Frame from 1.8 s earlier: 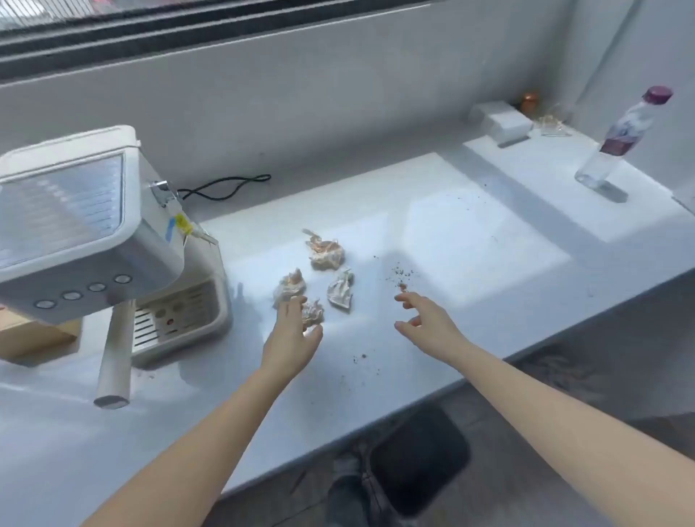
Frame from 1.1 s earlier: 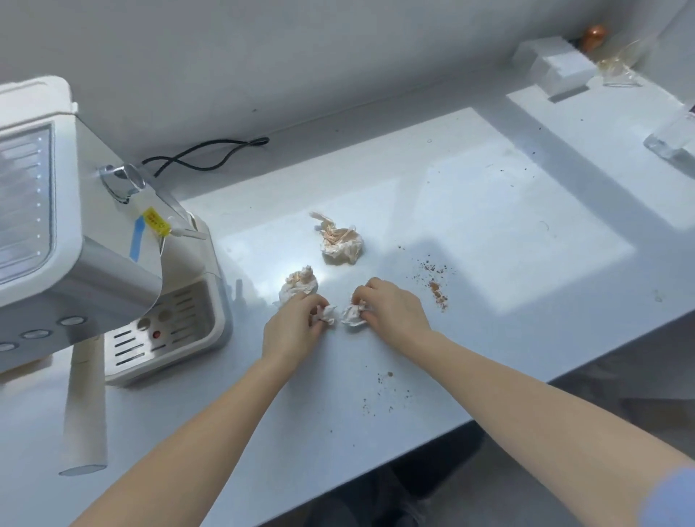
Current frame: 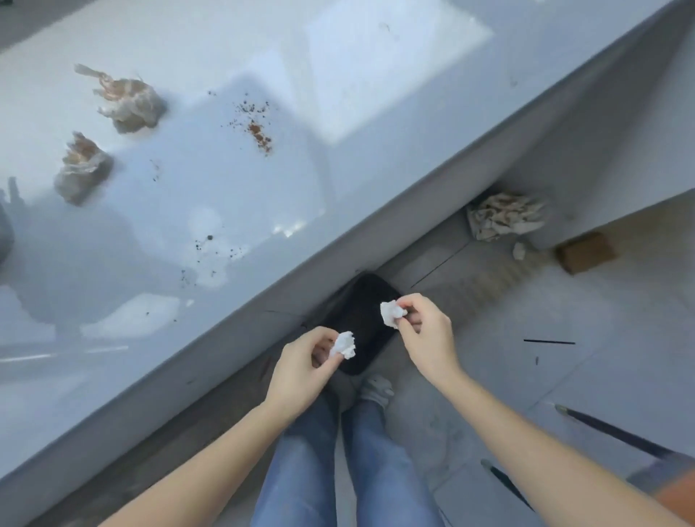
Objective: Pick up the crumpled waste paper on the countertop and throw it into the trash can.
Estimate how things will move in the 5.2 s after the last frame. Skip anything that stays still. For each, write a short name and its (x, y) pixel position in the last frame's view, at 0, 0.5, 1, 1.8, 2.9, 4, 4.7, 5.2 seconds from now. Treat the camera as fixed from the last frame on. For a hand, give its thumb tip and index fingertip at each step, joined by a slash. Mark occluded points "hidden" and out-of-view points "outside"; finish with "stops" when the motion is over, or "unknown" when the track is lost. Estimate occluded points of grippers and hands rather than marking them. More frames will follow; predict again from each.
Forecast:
white crumpled paper wad: (391, 313) (373, 316) hidden hidden hidden hidden hidden hidden
stained crumpled paper wad: (82, 166) (82, 166) (82, 166) (82, 166) (96, 168) (362, 316) (342, 340) (349, 321)
large stained crumpled paper wad with a tail: (128, 102) (128, 102) (128, 102) (128, 102) (124, 129) (377, 266) (375, 335) (371, 320)
left hand: (343, 354)/(346, 348) (351, 353)/(351, 335) (360, 336)/(355, 295) (183, 221)/(110, 140) (72, 180)/(78, 172) (338, 330)/(347, 328) (334, 347)/(338, 345) (344, 346)/(334, 321)
right hand: (402, 319)/(393, 314) (387, 334)/(383, 306) (385, 320)/(388, 289) (270, 176)/(253, 104) (131, 129)/(129, 129) (400, 284)/(393, 279) (377, 350)/(379, 341) (387, 343)/(396, 327)

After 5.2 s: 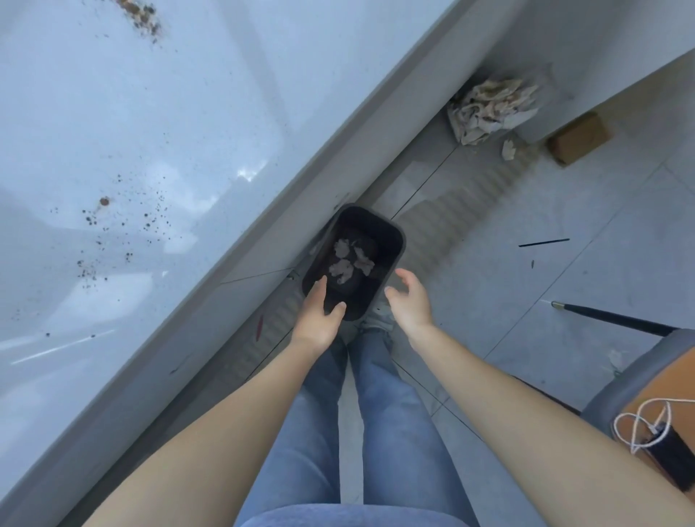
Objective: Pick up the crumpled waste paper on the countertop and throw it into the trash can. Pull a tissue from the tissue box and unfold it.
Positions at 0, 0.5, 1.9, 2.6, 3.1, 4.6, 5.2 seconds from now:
left hand: (340, 301)/(322, 274) (346, 274)/(332, 249) unknown
right hand: (389, 287)/(395, 267) (399, 264)/(410, 240) unknown

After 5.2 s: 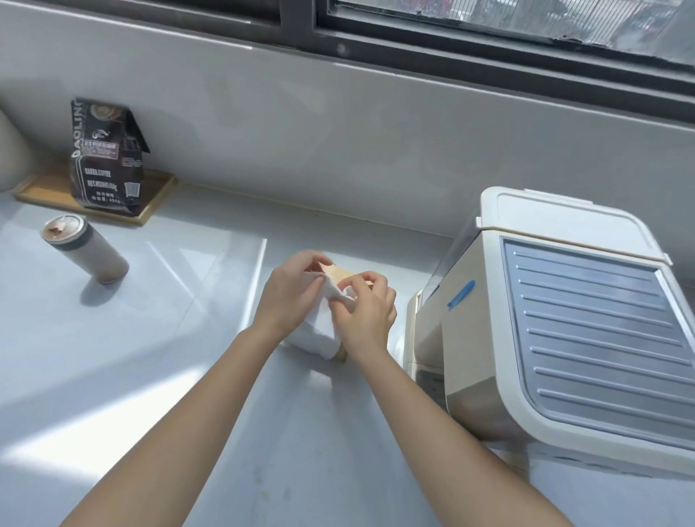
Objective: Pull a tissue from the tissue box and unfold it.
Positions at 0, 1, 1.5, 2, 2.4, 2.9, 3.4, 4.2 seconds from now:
white tissue sheet: (320, 321) (316, 353) (326, 329) (328, 308) (334, 261) (322, 289) (482, 353) outside
left hand: (317, 278)/(329, 265) (303, 322)/(297, 327) (324, 293)/(328, 269) (327, 268)/(323, 269) (327, 238)/(335, 225) (309, 260)/(320, 243) (463, 377)/(478, 333) outside
right hand: (336, 299)/(337, 287) (334, 327)/(335, 319) (355, 307)/(337, 291) (363, 280)/(344, 261) (398, 211)/(412, 182) (335, 282)/(334, 261) (518, 354)/(490, 341) outside

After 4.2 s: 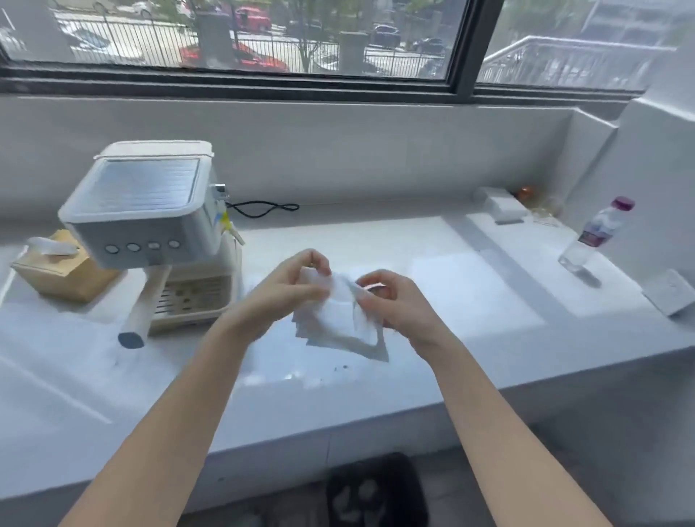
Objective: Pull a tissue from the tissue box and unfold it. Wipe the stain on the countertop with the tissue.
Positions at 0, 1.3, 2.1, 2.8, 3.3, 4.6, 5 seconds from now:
white tissue sheet: (340, 316) (462, 318) (437, 293) (407, 268) (388, 322) (397, 293) (260, 311)
left hand: (325, 294)/(328, 280) (450, 296)/(456, 288) (492, 360)/(484, 344) (490, 354)/(470, 325) (489, 354)/(472, 327) (389, 277)/(390, 272) (266, 319)/(263, 296)
right hand: (354, 295)/(352, 291) (456, 307)/(447, 308) (427, 299)/(411, 287) (399, 273)/(383, 266) (389, 332)/(367, 330) (416, 288)/(406, 280) (434, 322)/(427, 307)

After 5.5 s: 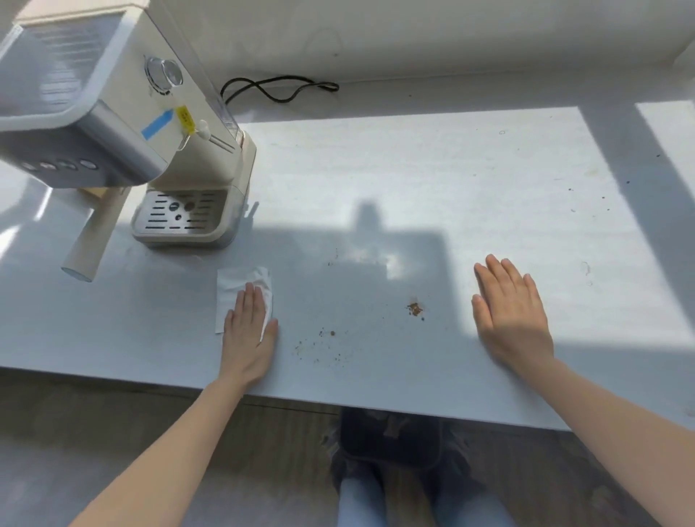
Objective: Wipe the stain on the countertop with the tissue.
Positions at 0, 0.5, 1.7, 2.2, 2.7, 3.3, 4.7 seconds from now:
white tissue sheet: (243, 301) (345, 334) (276, 367) (258, 349) (251, 323) (247, 291) (296, 314)
left hand: (271, 320)/(254, 286) (372, 347)/(354, 315) (334, 347)/(274, 324) (264, 330)/(233, 310) (265, 301)/(232, 293) (267, 290)/(261, 263) (317, 312)/(299, 282)

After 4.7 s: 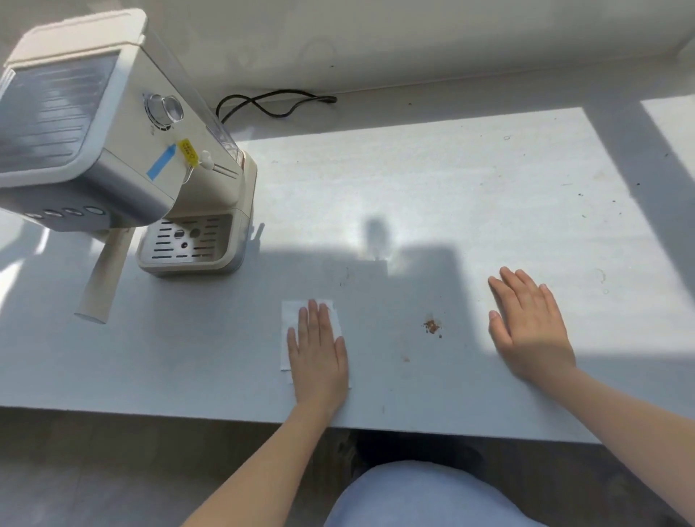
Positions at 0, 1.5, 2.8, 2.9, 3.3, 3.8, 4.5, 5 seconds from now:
white tissue sheet: (312, 338) (410, 296) (437, 371) (433, 370) (380, 342) (429, 355) (319, 315) (427, 335)
left hand: (333, 334)/(312, 304) (423, 321)/(441, 292) (452, 398)/(471, 363) (447, 394)/(467, 361) (394, 361)/(403, 326) (441, 377)/(461, 343) (341, 316)/(333, 284) (439, 359)/(455, 326)

